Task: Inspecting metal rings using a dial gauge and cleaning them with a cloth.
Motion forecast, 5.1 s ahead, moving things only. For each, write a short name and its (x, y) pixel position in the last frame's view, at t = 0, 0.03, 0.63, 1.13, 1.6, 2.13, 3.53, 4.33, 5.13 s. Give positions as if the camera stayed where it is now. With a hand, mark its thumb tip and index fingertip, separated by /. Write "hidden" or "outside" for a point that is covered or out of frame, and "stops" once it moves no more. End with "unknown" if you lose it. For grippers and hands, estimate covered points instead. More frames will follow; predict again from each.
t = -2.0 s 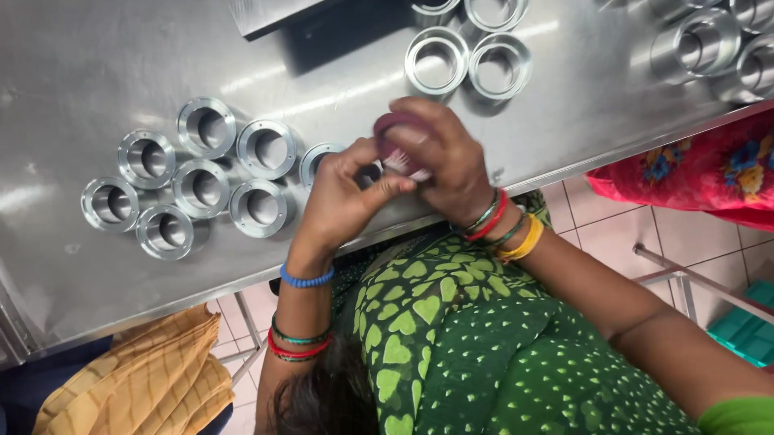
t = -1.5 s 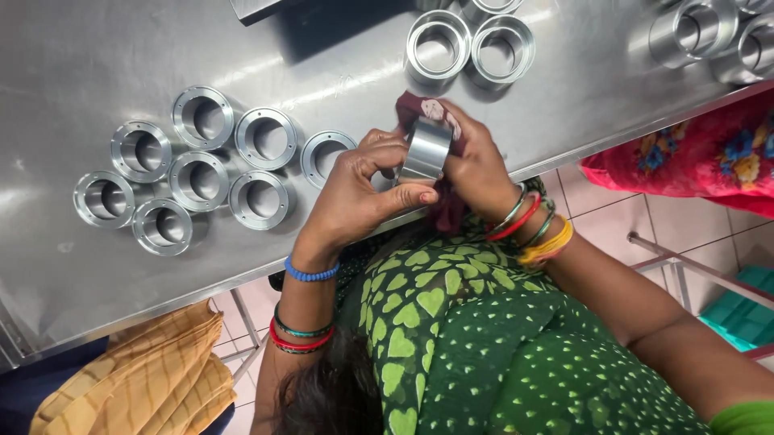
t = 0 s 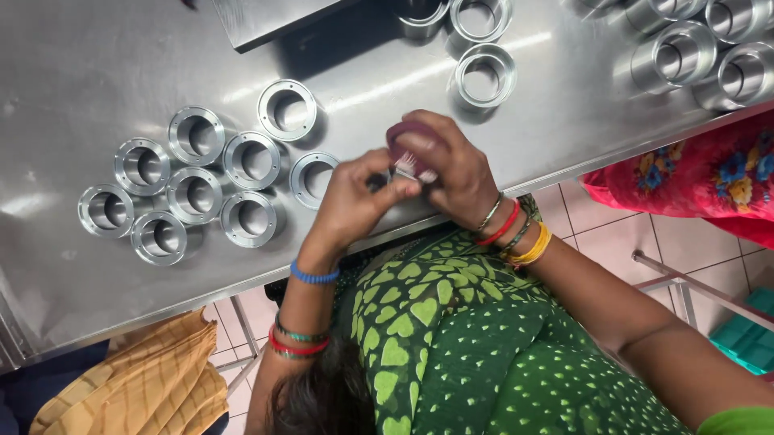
maroon patterned cloth: (412, 147) (415, 139) (435, 142) (452, 137) (560, 119) (419, 132) (508, 156) (451, 144) (484, 133)
steel ring: (403, 173) (410, 169) (394, 150) (368, 128) (322, 141) stops
steel ring: (485, 76) (485, 76) (485, 76) (485, 76) (485, 76) (412, 168) (389, 180) stops
steel ring: (421, 10) (421, 10) (421, 10) (421, 10) (421, 10) (421, 10) (408, 35) (435, 162) (420, 94)
left hand: (413, 188)/(412, 169) (412, 194)/(411, 173) (412, 198)/(406, 170) (342, 117)/(348, 79) (467, 127)/(479, 99) (416, 204)/(414, 181) (391, 101)/(408, 83) (461, 192)/(455, 170) (393, 92)/(396, 49)
right hand: (413, 172)/(402, 130) (413, 170)/(400, 125) (417, 154)/(410, 111) (427, 145)/(443, 84) (535, 115)/(562, 65) (408, 167)/(400, 125) (490, 144)/(501, 104) (444, 163)/(443, 110) (460, 136)/(483, 81)

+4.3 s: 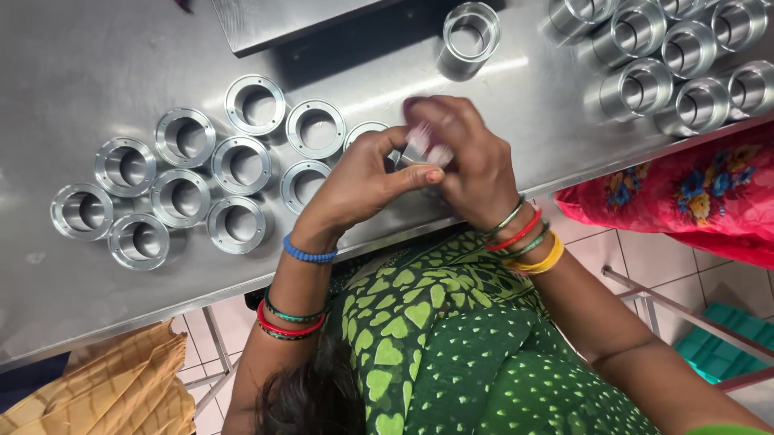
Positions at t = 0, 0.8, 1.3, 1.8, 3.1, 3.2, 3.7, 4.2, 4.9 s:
maroon patterned cloth: (429, 135) (462, 127) (500, 127) (455, 151) (456, 101) (479, 87) (409, 146) (327, 171) (87, 161)
steel ring: (82, 211) (82, 211) (82, 211) (82, 211) (82, 211) (82, 211) (82, 211) (82, 211) outside
steel ring: (125, 167) (125, 167) (125, 167) (125, 167) (125, 167) (125, 167) (125, 167) (125, 167) outside
steel ring: (139, 240) (139, 240) (139, 240) (139, 240) (139, 240) (139, 240) (139, 240) (139, 240) outside
steel ring: (180, 198) (180, 198) (180, 198) (180, 198) (180, 198) (180, 198) (180, 198) outside outside
steel ring: (185, 137) (185, 137) (185, 137) (185, 137) (185, 137) (185, 137) (185, 137) (185, 137) outside
steel ring: (242, 164) (242, 164) (242, 164) (242, 164) (242, 164) (242, 164) (125, 228) (92, 258) outside
steel ring: (236, 225) (236, 225) (236, 225) (236, 225) (236, 225) (236, 225) (108, 286) (76, 321) outside
steel ring: (307, 187) (307, 187) (307, 187) (307, 187) hidden hidden (219, 244) hidden hidden
steel ring: (255, 104) (255, 104) (255, 104) (255, 104) (255, 104) (255, 104) (255, 104) (255, 104) outside
steel ring: (316, 128) (316, 128) (316, 128) (316, 128) (279, 145) (269, 149) (238, 189) (149, 241) outside
steel ring: (366, 143) (366, 143) (366, 143) (366, 143) (333, 172) (323, 176) (297, 216) (209, 276) (13, 287)
steel ring: (411, 150) (399, 84) (340, 108) (340, 108) (340, 108) (340, 108) (340, 108) (285, 147) (53, 126)
steel ring: (470, 33) (470, 33) (450, 49) (442, 148) (417, 137) (417, 137) (413, 165) hidden hidden
left hand: (438, 183)/(433, 162) (374, 84)/(378, 40) (438, 87)/(449, 64) (439, 190)/(441, 165) (367, 169)/(309, 127) (363, 178)/(311, 134) (350, 218)/(291, 168) (309, 243)/(286, 205) (155, 256)/(136, 216)
right hand: (423, 155)/(422, 101) (439, 129)/(462, 74) (483, 121)/(502, 77) (439, 156)/(442, 107) (454, 89)/(444, 69) (473, 76)/(470, 53) (429, 150)/(407, 121) (342, 171)/(322, 151) (109, 171)/(87, 144)

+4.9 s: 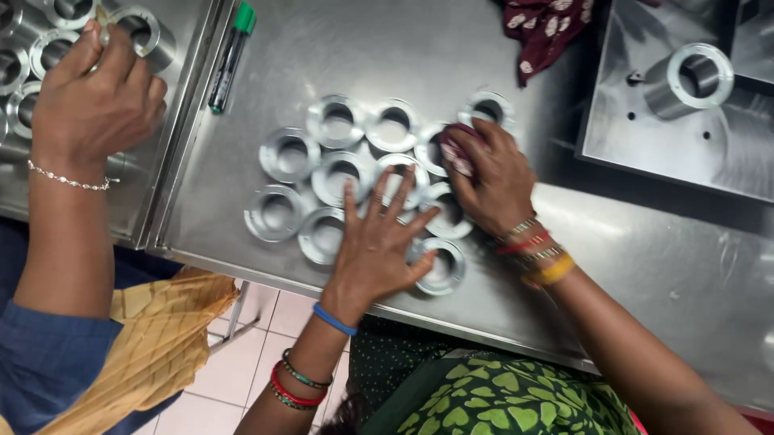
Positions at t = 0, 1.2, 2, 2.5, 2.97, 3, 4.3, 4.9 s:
maroon patterned cloth: (460, 151) (598, 223) (717, 225) (717, 225) (717, 225) (717, 225) hidden hidden
left hand: (433, 255)/(436, 209) (391, 195)/(388, 169) (665, 208)/(629, 197) outside outside outside outside outside
right hand: (450, 161)/(454, 131) (562, 217)/(563, 180) outside outside outside outside outside outside

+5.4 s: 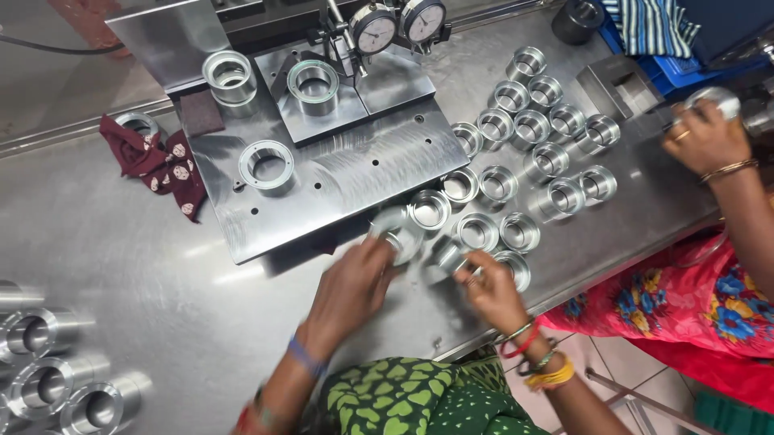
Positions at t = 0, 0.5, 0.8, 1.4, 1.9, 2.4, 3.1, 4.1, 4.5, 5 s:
steel ring: (394, 233) (339, 316) (315, 338) stops
steel ring: (445, 257) (386, 78) (382, 70) (396, 237) (332, 280) (301, 293) stops
steel ring: (377, 256) (377, 256) (377, 256) (443, 266) (396, 85) (393, 61) (396, 300) (359, 323) stops
steel ring: (429, 210) (429, 210) (429, 210) (429, 210) (429, 210) (425, 214) (437, 156) (402, 99) (366, 254) (350, 277)
steel ring: (387, 218) (387, 218) (387, 218) (387, 218) (387, 218) (387, 218) (387, 218) (417, 232) (443, 251) (402, 109)
left hand: (395, 266)/(391, 253) (353, 313)/(329, 314) (372, 148)/(376, 122) (388, 262)/(391, 248) (367, 282)/(337, 294) (400, 114)/(402, 69) (390, 322)/(386, 314) (397, 136)/(399, 124) (362, 283)/(364, 268) (370, 256)/(351, 263)
right hand: (463, 273)/(455, 253) (393, 102)/(384, 88) (399, 110)/(400, 100) (452, 278)/(448, 264) (404, 112)/(396, 98) (433, 189)/(431, 185) (441, 182)/(442, 168) (419, 260)/(408, 239) (449, 271)/(447, 259) (413, 135)/(405, 120)

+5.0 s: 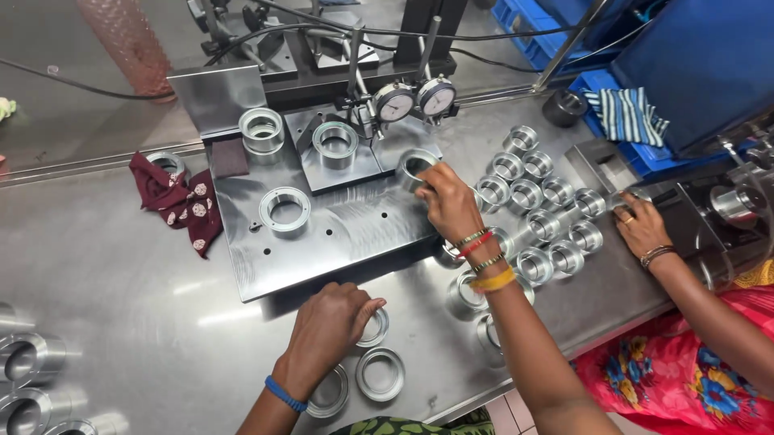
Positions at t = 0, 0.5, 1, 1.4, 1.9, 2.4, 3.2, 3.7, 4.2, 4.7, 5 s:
steel ring: (418, 169) (402, 124) (429, 254) (427, 332) (413, 342) stops
steel ring: (469, 292) (469, 292) (468, 308) (479, 251) (410, 135) (393, 153) (367, 304) stops
steel ring: (493, 334) (493, 334) (493, 334) (493, 334) (493, 334) (486, 321) (446, 222) (404, 122) (433, 195) (419, 294) (402, 321)
steel ring: (546, 291) (546, 291) (546, 291) (546, 291) (546, 291) (546, 291) (546, 291) (546, 291) (513, 288) (465, 215) (422, 151)
left hand: (384, 305)/(363, 311) (408, 180)/(405, 152) (421, 266)/(419, 252) (413, 357)/(412, 352) (398, 271)/(385, 269) (392, 182)/(394, 170) (394, 312)/(359, 324) (392, 204)/(386, 196) (425, 225)/(423, 208) (431, 314)/(401, 311) (411, 287)/(387, 295)
right hand: (425, 192)/(419, 178) (422, 157)/(420, 146) (447, 326)/(455, 313) (476, 265)/(474, 252) (415, 156)/(402, 144) (477, 310)/(482, 293) (444, 232)/(443, 216) (402, 144)/(393, 130) (489, 312)/(499, 292) (455, 229)/(455, 217) (419, 172)/(407, 160)

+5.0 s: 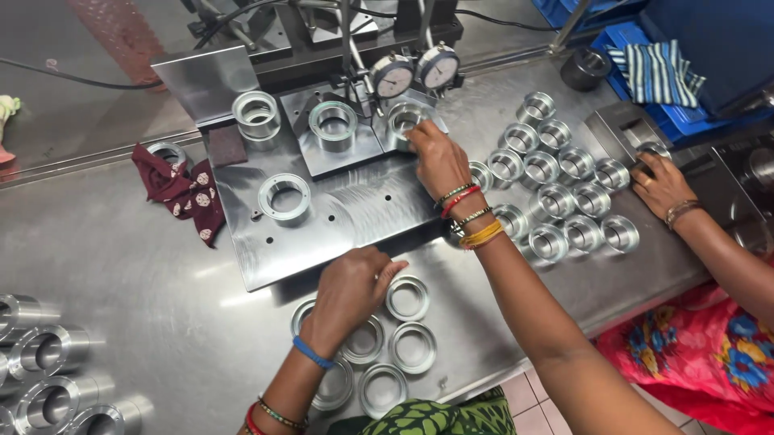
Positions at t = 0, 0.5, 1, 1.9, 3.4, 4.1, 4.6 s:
steel ring: (408, 123) (394, 98) (449, 316) (451, 359) stops
steel ring: (508, 224) (508, 224) (492, 245) (381, 122) (450, 308) stops
steel ring: (453, 227) (453, 227) (453, 227) (453, 227) (405, 118) (474, 268) (422, 271)
steel ring: hidden hidden (462, 187) (462, 187) (462, 187) (507, 271) (513, 270)
left hand: (410, 269)/(387, 277) (395, 146)/(402, 103) (442, 340)/(439, 327) (395, 158)/(394, 123) (400, 172)/(399, 149) (458, 291)/(458, 281) (448, 320)/(423, 278)
right hand: (419, 148)/(405, 135) (491, 207)/(490, 181) (497, 261)/(500, 250) (452, 176)/(449, 156) (411, 146)/(399, 131) (488, 293)/(489, 280) (495, 294)/(492, 278)

